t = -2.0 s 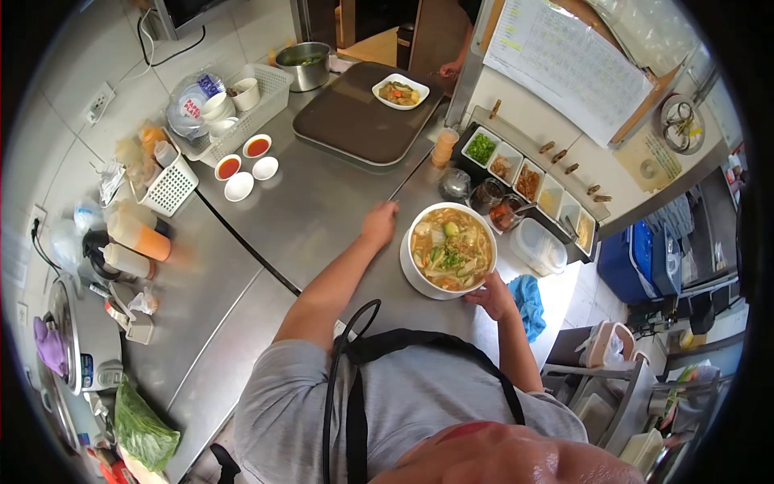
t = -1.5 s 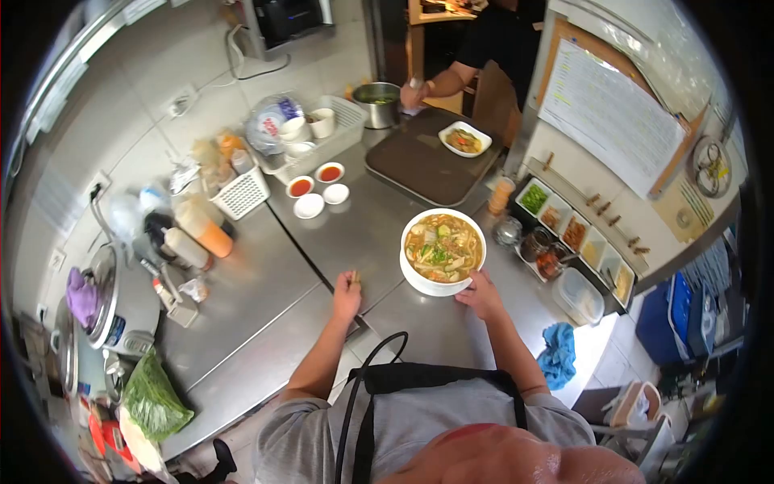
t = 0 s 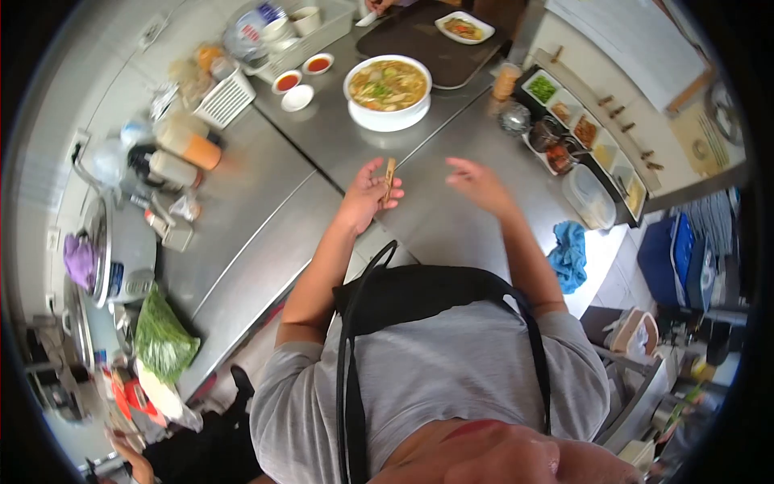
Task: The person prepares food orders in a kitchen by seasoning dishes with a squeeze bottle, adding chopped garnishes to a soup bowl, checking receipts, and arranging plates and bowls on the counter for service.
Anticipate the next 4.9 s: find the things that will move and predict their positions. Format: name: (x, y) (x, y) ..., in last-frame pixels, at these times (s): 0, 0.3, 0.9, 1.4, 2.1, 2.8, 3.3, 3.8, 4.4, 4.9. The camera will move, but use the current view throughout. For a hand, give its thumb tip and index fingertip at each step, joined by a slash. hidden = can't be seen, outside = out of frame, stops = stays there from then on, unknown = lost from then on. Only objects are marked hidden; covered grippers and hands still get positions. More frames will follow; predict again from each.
wooden clothespin: (389, 177) (451, 164) (535, 102) (577, 72) stops
white paper order receipt: hidden hidden hidden hidden outside (272, 221) (269, 220) (269, 222) (245, 143) hidden
left hand: (387, 182)/(383, 164) (412, 187)/(403, 163) (234, 144)/(236, 142) unknown
right hand: (452, 180)/(452, 159) (458, 156)/(458, 150) (579, 69)/(585, 65) (464, 136)/(467, 137) (461, 139)/(468, 148) (294, 226)/(283, 224) (287, 228)/(280, 229) (308, 208)/(317, 203) (261, 136)/(262, 130) unknown

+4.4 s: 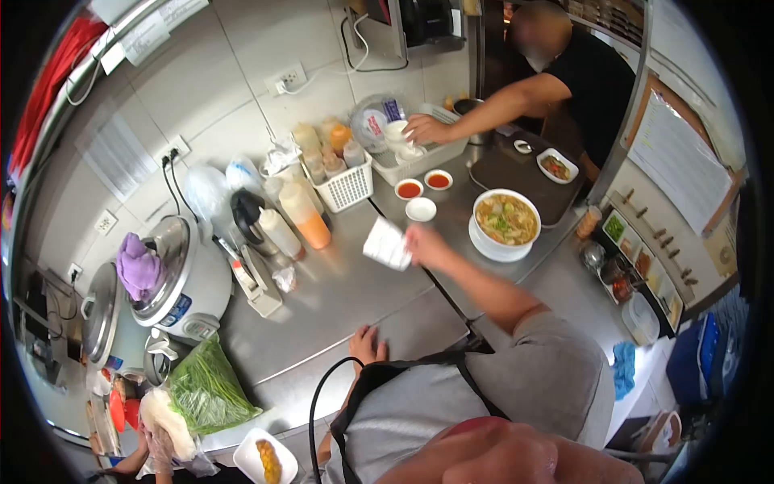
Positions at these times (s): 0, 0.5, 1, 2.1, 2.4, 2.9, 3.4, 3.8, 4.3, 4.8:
white paper order receipt: (388, 243) outside hidden hidden hidden hidden hidden hidden hidden hidden
square white plate with yellow fried roll: (266, 460) (266, 460) (266, 460) (345, 308) (413, 310) (548, 287) (548, 265) (543, 262) (549, 251) (552, 249)
square white plate with brown fried roll: hidden outside outside (281, 359) (325, 328) (458, 281) (473, 269) (460, 257) (452, 256) (451, 258)
left hand: (384, 344)/(374, 329) (314, 420)/(305, 405) unknown
right hand: (406, 242)/(409, 236) outside unknown

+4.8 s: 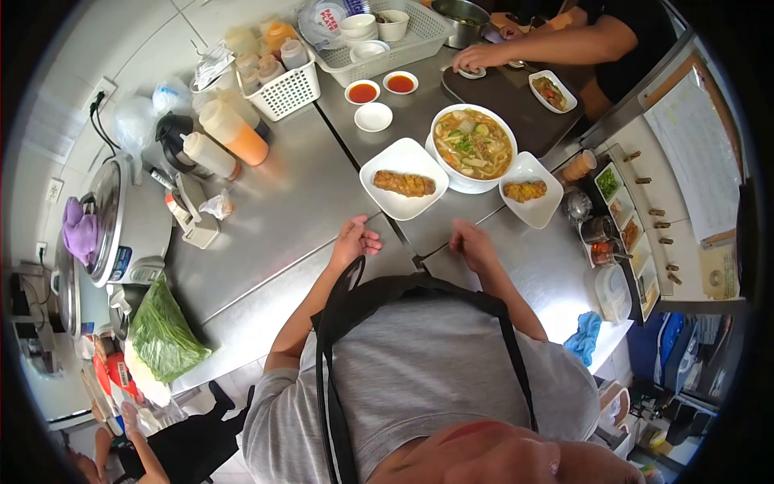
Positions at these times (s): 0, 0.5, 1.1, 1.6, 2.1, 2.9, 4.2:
left hand: (357, 221)/(366, 220) (358, 239)/(365, 239) (342, 229)/(355, 230) (285, 248)/(287, 245) (281, 241)/(289, 244) (274, 256)/(256, 251) (284, 255)/(258, 248)
right hand: (457, 224)/(452, 230) (494, 201)/(495, 207) (354, 255)/(352, 255) (337, 20)/(332, 17) unknown

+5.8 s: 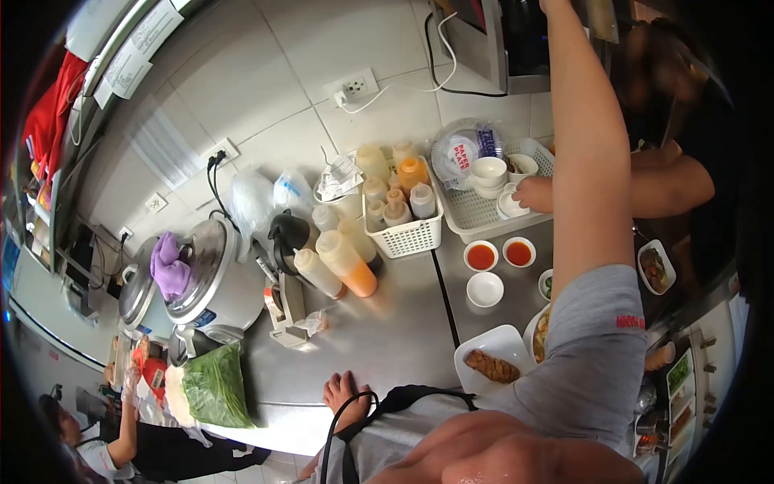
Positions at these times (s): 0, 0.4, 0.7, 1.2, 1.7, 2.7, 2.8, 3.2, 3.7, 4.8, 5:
printed paper order slip: hidden hidden hidden outside outside (349, 427) (343, 432) (296, 450) (317, 449) (343, 422) (351, 365)
curled white paper order slip: hidden hidden hidden hidden outside (325, 397) (319, 402) (277, 421) (289, 425) (305, 418) (300, 413)
left hand: (365, 389)/(348, 375) (364, 389)/(347, 374) (364, 390)/(347, 375) (363, 391)/(345, 376) (362, 392)/(345, 379) (317, 410)/(326, 407) (313, 415)/(322, 412) (275, 434)/(282, 433) (298, 434)/(311, 427) (300, 419)/(305, 413) (299, 417)/(300, 409)
right hand: outside outside outside outside outside (330, 453)/(333, 445) (325, 459)/(324, 450) (294, 444)/(299, 435) (306, 442)/(305, 430) (348, 417)/(349, 411) (354, 359)/(355, 359)

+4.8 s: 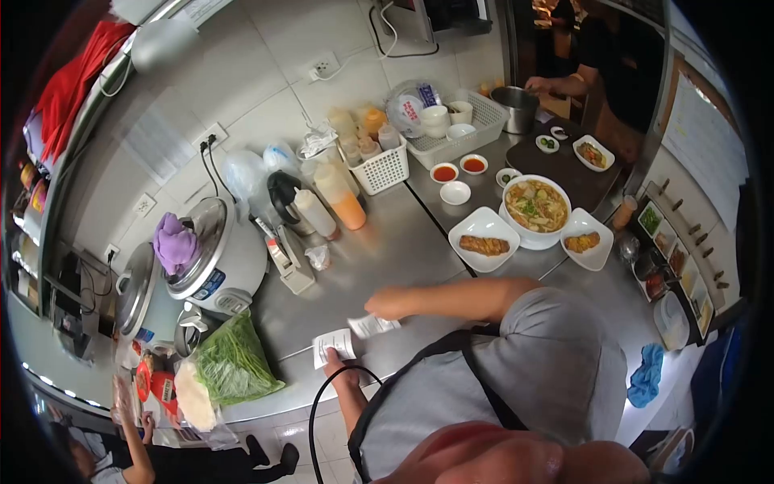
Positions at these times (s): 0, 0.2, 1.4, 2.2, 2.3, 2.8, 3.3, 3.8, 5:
printed paper order slip: (373, 324) (367, 251) hidden hidden hidden hidden hidden hidden hidden
curled white paper order slip: (333, 347) (325, 351) (328, 351) (326, 383) (317, 418) outside outside hidden hidden
left hand: (328, 349)/(331, 344) (325, 353)/(325, 348) (335, 353)/(337, 353) (333, 385)/(337, 378) (321, 421)/(327, 416) outside outside unknown
right hand: (376, 316)/(375, 312) (370, 242)/(370, 245) outside (318, 385)/(315, 385) (312, 419)/(309, 418) outside outside outside outside

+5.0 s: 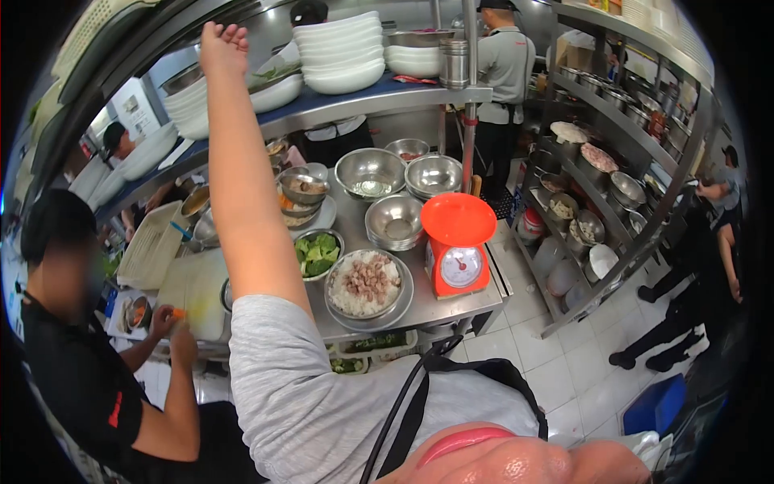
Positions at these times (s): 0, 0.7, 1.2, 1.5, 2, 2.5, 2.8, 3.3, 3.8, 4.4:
curled white paper order slip: hidden hidden hidden outside (636, 103) (655, 321) (665, 318) (706, 257) (700, 210) (692, 114)
left hand: (209, 23)/(222, 27) outside/(628, 456) (662, 279)/(671, 236) outside/(261, 8) (629, 111)/(627, 102) (652, 312)/(649, 316) (661, 315)/(658, 319) (705, 251)/(704, 255) (697, 209)/(696, 211) (690, 210)/(685, 205)
right hand: (528, 380)/(530, 383) (534, 367)/(534, 368) (528, 364)/(527, 367) (535, 392)/(535, 395) (520, 432)/(520, 435) (639, 356)/(633, 353) (666, 321)/(662, 319) (708, 261)/(707, 259) (704, 215)/(702, 209) (696, 117)/(697, 111)

